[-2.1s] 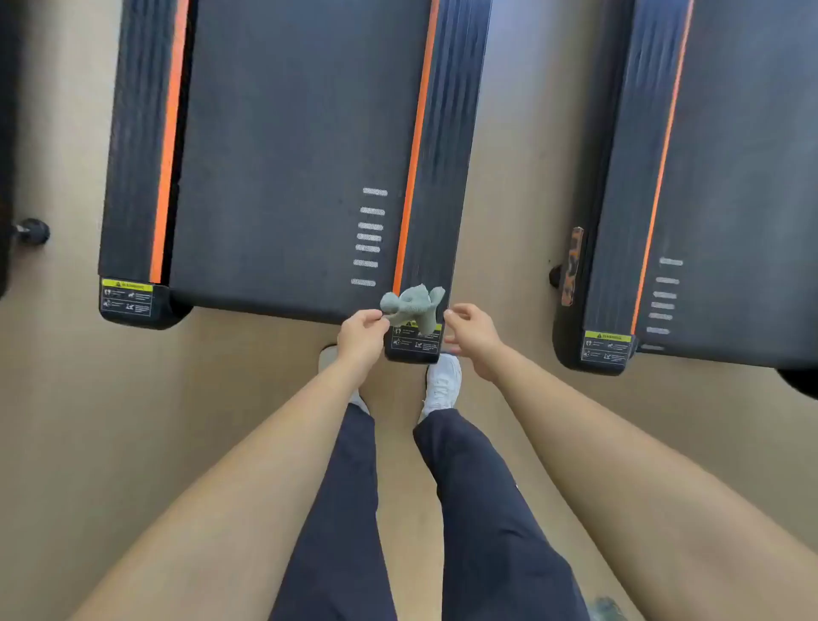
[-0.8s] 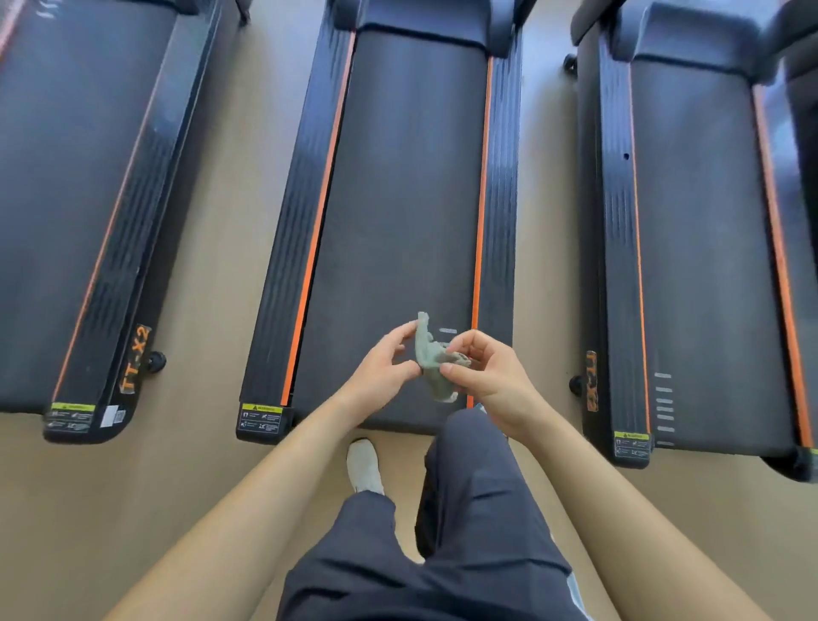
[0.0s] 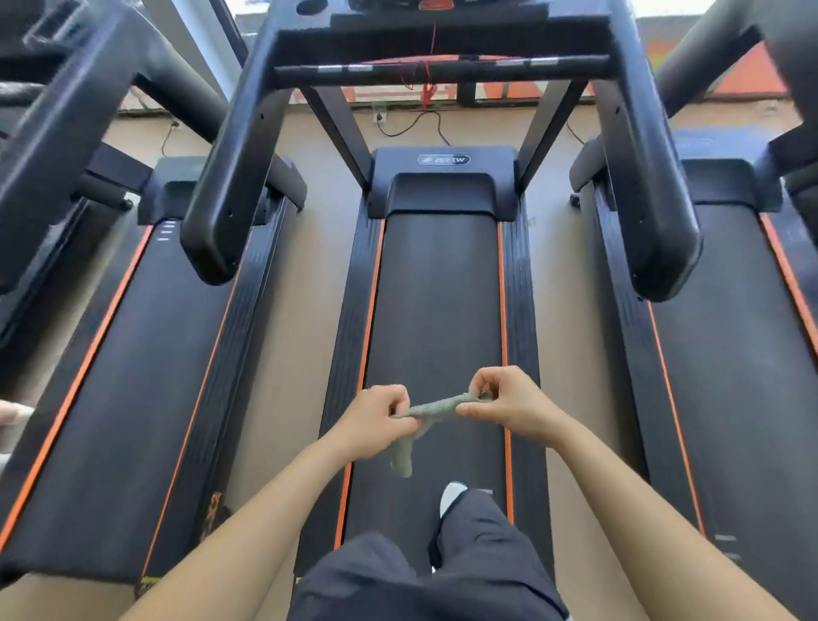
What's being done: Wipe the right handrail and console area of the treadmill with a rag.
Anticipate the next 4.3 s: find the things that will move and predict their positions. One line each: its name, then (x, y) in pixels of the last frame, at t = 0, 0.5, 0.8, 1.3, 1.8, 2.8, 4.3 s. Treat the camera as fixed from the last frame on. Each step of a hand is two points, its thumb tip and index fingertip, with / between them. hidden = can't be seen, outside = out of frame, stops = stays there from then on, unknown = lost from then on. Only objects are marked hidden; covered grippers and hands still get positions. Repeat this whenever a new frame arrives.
green rag: (427, 417) (298, 273) (226, 216) (202, 215) (218, 190) (254, 72) outside
left hand: (414, 423)/(393, 420) (275, 285)/(284, 270) (187, 227)/(191, 214) (173, 233)/(165, 218) (206, 191)/(199, 177) (252, 76)/(237, 71) (269, 44)/(252, 46)
right hand: (457, 409)/(478, 407) (347, 264)/(338, 259) (266, 214)/(263, 207) (221, 208)/(214, 179) (223, 194)/(222, 163) (252, 63)/(249, 46) outside

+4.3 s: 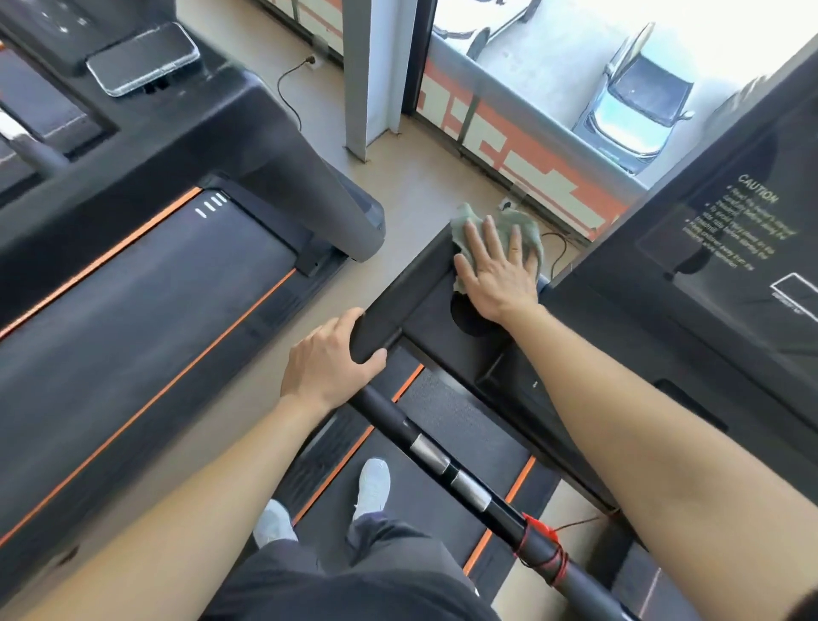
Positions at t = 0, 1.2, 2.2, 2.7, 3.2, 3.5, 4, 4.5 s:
green rag: (496, 246) (456, 281) (427, 329) (458, 321) (454, 299) (463, 321) (458, 329) (408, 300)
left hand: (380, 348)/(360, 314) (379, 348)/(362, 312) (382, 349)/(364, 312) (381, 349)/(363, 313) (382, 348)/(363, 311) (381, 350)/(362, 313) (383, 349)/(364, 311) (342, 357)/(351, 337)
right hand: (458, 257)/(470, 225) (434, 286)/(440, 248) (409, 387)/(406, 344) (444, 354)/(446, 308) (413, 301)/(443, 272) (434, 349)/(443, 310) (443, 331)/(460, 293) (402, 349)/(384, 302)

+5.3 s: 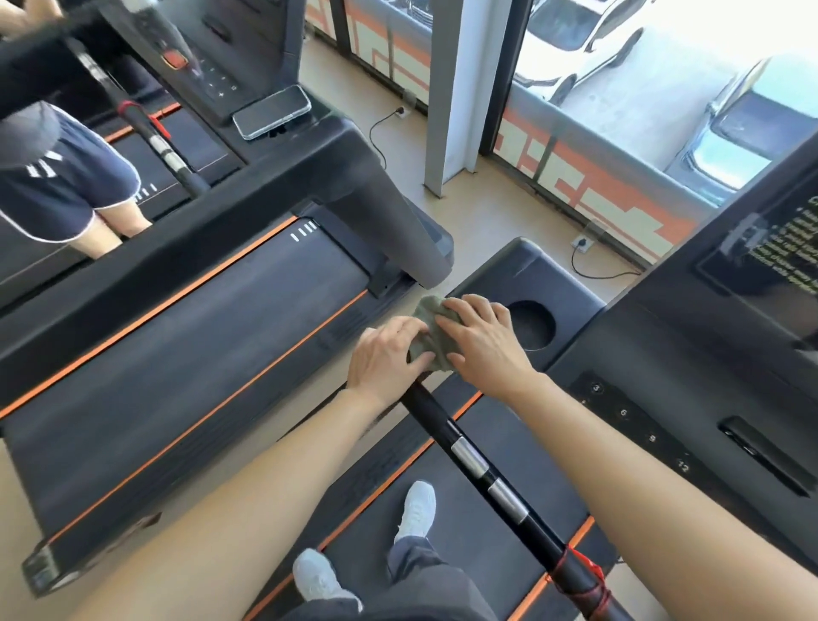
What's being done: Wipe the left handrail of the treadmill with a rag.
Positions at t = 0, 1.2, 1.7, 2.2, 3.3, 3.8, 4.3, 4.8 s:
green rag: (435, 332) (162, 571) outside outside (299, 455) (392, 371) (466, 303) (485, 276)
left hand: (430, 354)/(423, 333) outside/(124, 580) outside outside/(103, 610) (281, 467)/(279, 435) (379, 383)/(375, 352) (445, 329)/(446, 300) (473, 287)/(470, 281)
right hand: (450, 359)/(440, 320) (202, 571)/(186, 526) outside/(100, 603) outside/(95, 607) (317, 455)/(314, 409) (418, 362)/(415, 325) (489, 319)/(498, 286) (499, 261)/(509, 248)

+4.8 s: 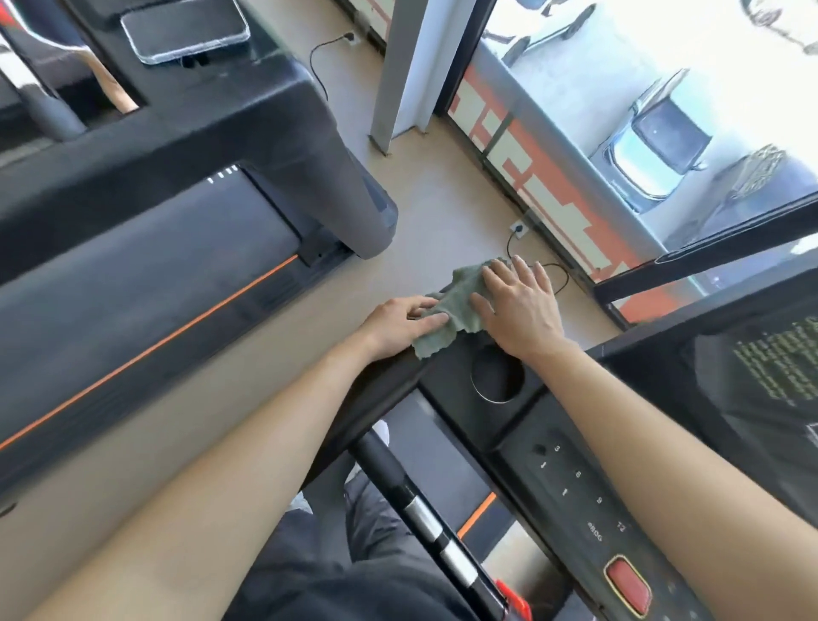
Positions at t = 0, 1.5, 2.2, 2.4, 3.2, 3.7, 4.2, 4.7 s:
green rag: (458, 307) (253, 486) (114, 600) outside outside outside (298, 458) (406, 378)
left hand: (445, 322)/(440, 309) (239, 521)/(228, 478) outside/(83, 591) outside outside outside (274, 496)/(271, 437) (384, 415)/(381, 356)
right hand: (477, 295)/(486, 277) (254, 471)/(258, 449) (101, 588)/(126, 560) outside/(58, 614) outside outside/(116, 561) (326, 457)/(307, 405) (423, 395)/(430, 342)

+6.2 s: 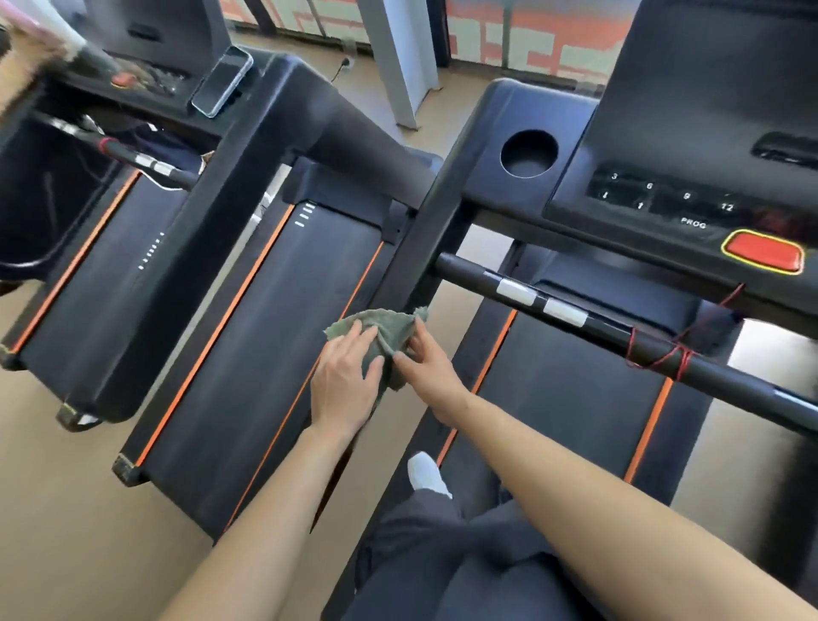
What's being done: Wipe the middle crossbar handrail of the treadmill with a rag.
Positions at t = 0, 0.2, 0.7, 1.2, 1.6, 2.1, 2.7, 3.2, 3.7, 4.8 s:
green rag: (383, 337) (394, 319) (406, 295) (385, 344) (337, 429) (294, 504) (278, 516) (295, 470) (301, 478) (287, 486)
left hand: (380, 360)/(373, 327) (392, 340)/(396, 301) (413, 308)/(421, 259) (384, 361)/(384, 312) (332, 451)/(331, 401) (277, 541)/(271, 491) (266, 552)/(262, 512) (278, 494)/(277, 460) (283, 496)/(277, 471) (262, 499)/(272, 486)
right hand: (393, 355)/(410, 317) (400, 334)/(415, 303) (420, 300)/(439, 281) (384, 367)/(414, 332) (341, 454)/(372, 410) (297, 541)/(325, 492) (292, 548)/(289, 497) (305, 435)/(305, 404) (312, 454)/(306, 430) (263, 480)/(281, 476)

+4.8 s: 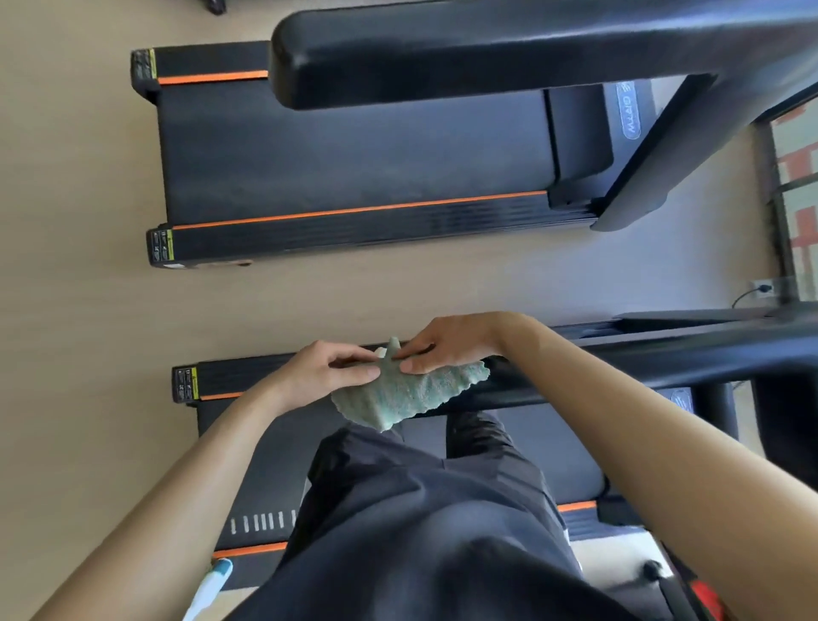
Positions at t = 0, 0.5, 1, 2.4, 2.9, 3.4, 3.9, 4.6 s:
green rag: (406, 387) (514, 371) (643, 360) (615, 365) (517, 384) (568, 467) (580, 417) (618, 398)
left hand: (380, 374)/(385, 362) (500, 362)/(486, 349) (641, 356)/(615, 338) (607, 389)/(597, 345) (503, 374)/(496, 363) (573, 464)/(585, 456) (543, 395)/(571, 363) (548, 390)/(572, 355)
right hand: (401, 366)/(395, 360) (525, 351)/(508, 346) (663, 339)/(639, 334) (634, 379)/(635, 330) (540, 388)/(542, 373) (602, 457)/(564, 440) (585, 425)/(584, 410) (642, 404)/(623, 376)

